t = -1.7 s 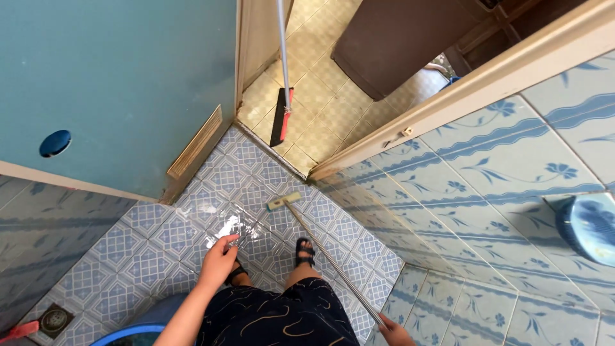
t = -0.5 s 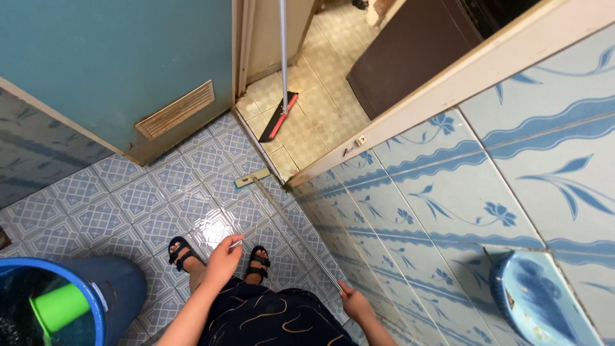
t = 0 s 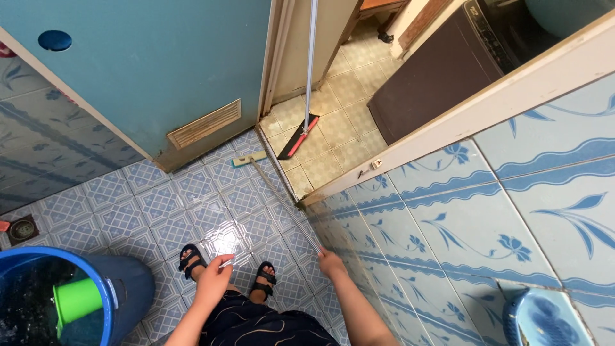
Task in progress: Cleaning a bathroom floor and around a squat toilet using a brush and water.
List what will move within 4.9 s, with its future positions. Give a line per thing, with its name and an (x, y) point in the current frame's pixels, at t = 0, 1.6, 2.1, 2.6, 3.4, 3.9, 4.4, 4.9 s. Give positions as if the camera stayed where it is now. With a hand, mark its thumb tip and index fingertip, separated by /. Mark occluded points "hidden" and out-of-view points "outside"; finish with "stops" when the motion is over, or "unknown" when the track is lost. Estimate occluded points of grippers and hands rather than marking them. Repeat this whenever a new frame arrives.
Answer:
long-handled floor scrub brush: (285, 206) hidden (307, 256) (255, 169) (277, 181) (292, 231) (245, 243) (170, 284)
left hand: (230, 266)/(232, 256) (250, 276)/(253, 267) (210, 265)/(213, 256) (191, 191)/(194, 184) (245, 207)/(249, 201) (293, 254)/(307, 237) (271, 269)/(271, 254) (209, 293)/(204, 280)

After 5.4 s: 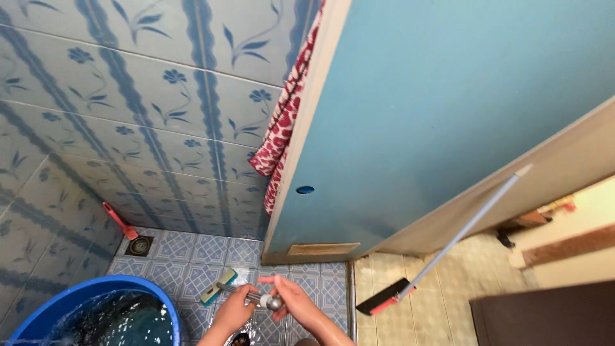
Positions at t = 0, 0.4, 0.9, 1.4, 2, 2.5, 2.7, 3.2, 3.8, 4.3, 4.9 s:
long-handled floor scrub brush: (244, 294) (224, 301) outside outside outside outside outside outside outside outside outside
left hand: (253, 303)/(255, 292) (249, 299)/(242, 296) (288, 338)/(277, 336) outside outside outside outside outside outside outside outside
right hand: (275, 281)/(259, 285) (243, 294)/(248, 294) (282, 320)/(295, 331) outside outside outside outside outside outside outside outside

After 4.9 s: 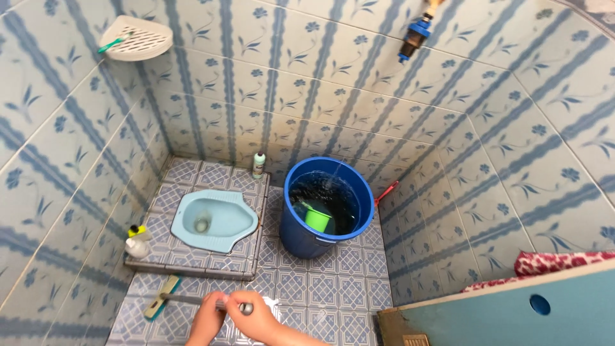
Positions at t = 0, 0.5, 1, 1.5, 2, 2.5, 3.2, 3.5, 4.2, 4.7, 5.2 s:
long-handled floor scrub brush: (199, 301) (200, 311) (230, 316) (351, 300) (390, 293) (383, 299) (371, 314) (377, 332) outside (210, 341) outside
left hand: (226, 305)/(226, 296) (227, 315)/(227, 310) (254, 322)/(253, 318) (363, 304)/(364, 298) (399, 311)/(401, 303) (389, 314)/(390, 306) (394, 336)/(387, 326) (414, 338)/(408, 339) (348, 331)/(347, 339) (260, 319)/(259, 325) (199, 327)/(197, 326)
right hand: (225, 301)/(232, 311) (231, 317)/(240, 326) (268, 328)/(277, 337) (397, 294)/(396, 306) (447, 318)/(447, 330) (436, 324)/(444, 334) outside outside outside outside outside

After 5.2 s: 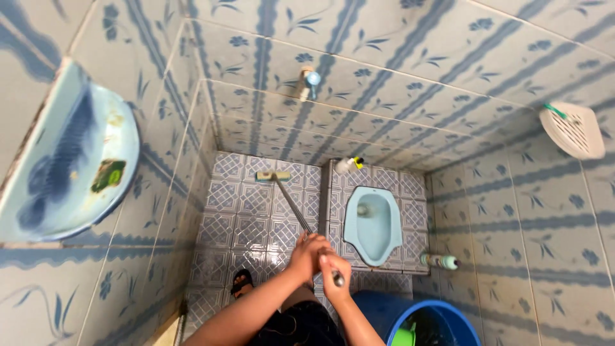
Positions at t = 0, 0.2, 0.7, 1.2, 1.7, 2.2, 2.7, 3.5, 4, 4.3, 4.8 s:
long-handled floor scrub brush: (302, 221) (292, 203) (294, 185) (308, 190) (309, 202) (305, 222) (304, 230) (291, 257) (270, 282) (248, 314) outside
left hand: (328, 257)/(329, 254) (321, 230)/(322, 226) (327, 199)/(324, 195) (343, 200)/(341, 195) (353, 199)/(348, 197) (350, 204)/(343, 199) (346, 211)/(340, 210) (331, 238)/(323, 241) (298, 244)/(294, 247) (271, 268)/(267, 271) outside
right hand: (323, 257)/(324, 268) (313, 230)/(320, 241) (324, 206)/(332, 212) (347, 206)/(353, 210) (361, 202)/(369, 208) (357, 211)/(365, 214) (350, 217)/(361, 215) (337, 247)/(344, 245) (309, 256)/(320, 250) (271, 301)/(283, 285) outside

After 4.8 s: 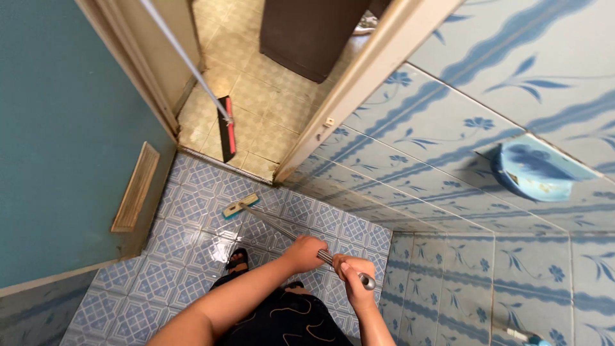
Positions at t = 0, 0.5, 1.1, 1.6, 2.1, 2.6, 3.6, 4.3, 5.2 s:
long-handled floor scrub brush: (295, 238) (222, 206) (213, 189) (258, 185) (239, 214) (181, 229) (89, 242) (128, 255) (178, 258)
left hand: (327, 257)/(323, 255) (260, 218)/(254, 220) (246, 194)/(241, 194) (284, 195)/(282, 188) (274, 231)/(270, 221) (200, 267)/(176, 250) (148, 240)/(138, 230) (175, 261)/(170, 249) (242, 274)/(234, 264)
right hand: (344, 265)/(350, 278) (252, 231)/(261, 240) (242, 197)/(251, 203) (295, 188)/(303, 193) (290, 238)/(293, 240) (228, 235)/(232, 241) (122, 260)/(128, 262) (161, 272)/(170, 276) (248, 281)/(232, 273)

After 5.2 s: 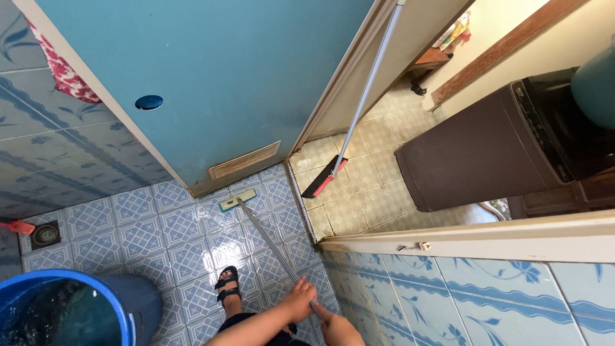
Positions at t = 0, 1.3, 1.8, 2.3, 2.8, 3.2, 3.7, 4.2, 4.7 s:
long-handled floor scrub brush: (279, 256) (272, 256) (283, 285) (285, 304) (228, 336) (199, 261) (138, 243) (124, 235) (136, 236)
left hand: (315, 310)/(314, 296) (289, 314)/(298, 290) (324, 339)/(321, 323) (313, 337)/(312, 321) (274, 342)/(268, 328) (224, 285)/(216, 264) (171, 258)/(159, 242) (172, 262)/(158, 256) (178, 243)/(164, 240)
right hand: (323, 323)/(313, 304) (308, 327)/(302, 310) outside/(327, 339) outside/(317, 322) (289, 345)/(270, 333) (252, 260)/(242, 255) (194, 231)/(184, 232) (181, 230)/(167, 222) (187, 207)/(174, 214)

